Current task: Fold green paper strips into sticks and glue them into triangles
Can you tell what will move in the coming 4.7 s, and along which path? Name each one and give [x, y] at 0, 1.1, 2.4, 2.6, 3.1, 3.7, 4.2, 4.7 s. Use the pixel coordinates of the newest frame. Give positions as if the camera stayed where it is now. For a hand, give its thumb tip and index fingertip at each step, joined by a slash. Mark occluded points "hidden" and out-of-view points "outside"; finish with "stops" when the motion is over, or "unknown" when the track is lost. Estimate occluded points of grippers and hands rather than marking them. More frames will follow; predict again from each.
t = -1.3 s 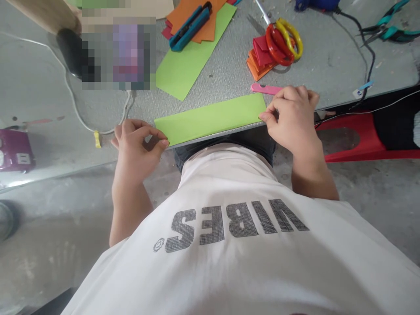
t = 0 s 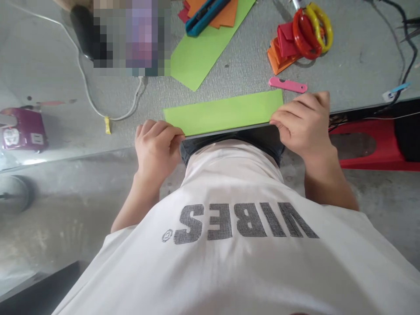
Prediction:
green paper strip: [224, 113] [225, 111] [234, 109] [227, 108] [224, 111] stops
right hand: [270, 117]/[266, 128] [264, 109]/[268, 120] [192, 123]/[192, 129] [200, 121]/[201, 128] [219, 120]/[222, 126] [228, 114]/[235, 121] [229, 119]/[231, 124] [230, 118]/[239, 123]

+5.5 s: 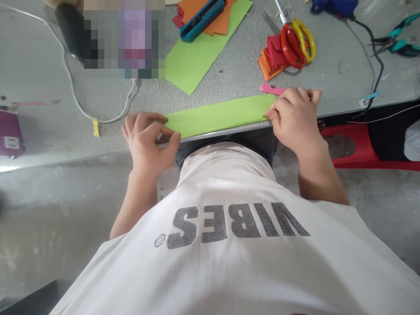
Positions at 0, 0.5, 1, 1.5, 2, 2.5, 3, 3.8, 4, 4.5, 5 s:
left hand: [173, 132]/[172, 136] [224, 144]/[235, 121] [231, 143]/[234, 119] [204, 140]/[208, 127] [199, 135]/[203, 137] [185, 132]/[192, 134] [172, 135]/[191, 133] [209, 145]/[212, 129] [204, 145]/[209, 130] [191, 141]/[188, 132] [180, 133]/[182, 139]
right hand: [265, 110]/[266, 116] [266, 111]/[263, 114] [235, 140]/[227, 127] [240, 134]/[235, 124] [253, 127]/[246, 130] [256, 121]/[251, 128] [255, 118]/[250, 116] [219, 142]/[207, 131] [233, 140]/[227, 123] [259, 134]/[261, 119] [269, 120]/[264, 128]

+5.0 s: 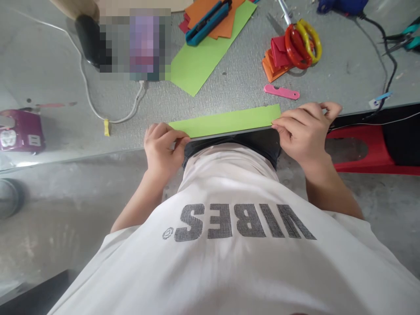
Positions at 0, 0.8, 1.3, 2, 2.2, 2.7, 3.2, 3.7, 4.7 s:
left hand: [183, 133]/[186, 139] [172, 133]/[181, 133] [190, 149]/[196, 132] [191, 139]/[193, 133] [187, 135]/[193, 138] [184, 132]/[188, 135] [184, 133]/[194, 137] [200, 144]/[201, 132] [198, 138]/[194, 136]
right hand: [272, 121]/[268, 129] [275, 118]/[270, 113] [221, 140]/[203, 130] [262, 133]/[255, 120] [266, 126]/[259, 125] [270, 118]/[267, 125] [267, 118]/[268, 116] [215, 141]/[198, 133] [265, 132]/[264, 120]

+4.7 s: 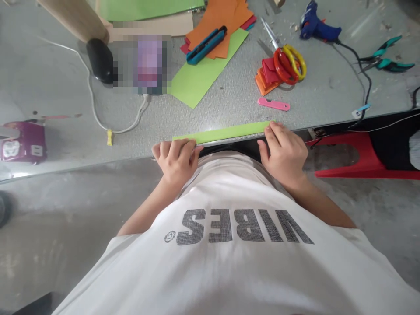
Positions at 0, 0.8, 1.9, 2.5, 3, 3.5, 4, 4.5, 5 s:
left hand: [198, 147]/[194, 145] [183, 139]/[185, 139] [200, 151]/[197, 137] [187, 142]/[191, 147] [184, 139]/[186, 142] [189, 149]/[198, 141] [201, 143]/[206, 145] [191, 129]/[196, 133] [191, 131]/[199, 136]
right hand: [260, 140]/[259, 129] [263, 127]/[266, 125] [239, 143]/[234, 129] [260, 130]/[258, 139] [261, 125]/[260, 132] [255, 127]/[243, 133] [236, 138]/[233, 146] [234, 126]/[228, 133] [227, 128]/[224, 136]

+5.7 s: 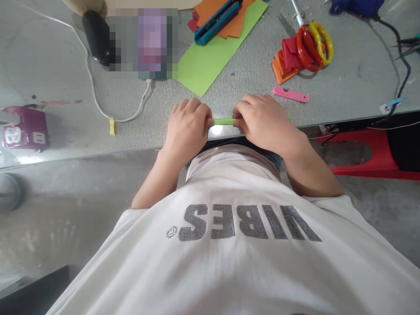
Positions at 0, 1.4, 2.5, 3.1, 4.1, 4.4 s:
green paper strip: [232, 122] [233, 118] [232, 118] [233, 119] [233, 94] [220, 60]
left hand: [204, 118]/[210, 123] [231, 144]/[227, 116] [232, 145]/[232, 117] [232, 138]/[227, 120] [235, 109]/[229, 102] [253, 34]/[231, 69]
right hand: [231, 118]/[233, 123] [233, 115]/[225, 122] [236, 144]/[239, 117] [270, 135]/[275, 122] [239, 46]/[258, 56] outside/[238, 24]

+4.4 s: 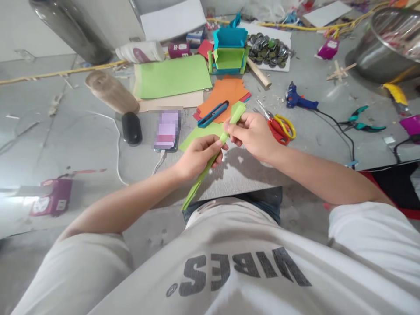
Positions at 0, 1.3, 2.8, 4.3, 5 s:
green paper strip: [215, 153] [217, 92] [197, 97] [161, 67] [170, 69]
red and yellow handled scissors: [274, 122] [274, 122] [273, 125] [234, 134] [232, 138]
left hand: [235, 145]/[223, 153] [227, 119]/[216, 136] [210, 107]/[208, 133] [206, 98]/[193, 96] [205, 103]/[182, 93]
right hand: [210, 123]/[226, 130] [209, 140]/[225, 146] [274, 137]/[271, 124] [227, 149]/[223, 134] [231, 150]/[221, 138]

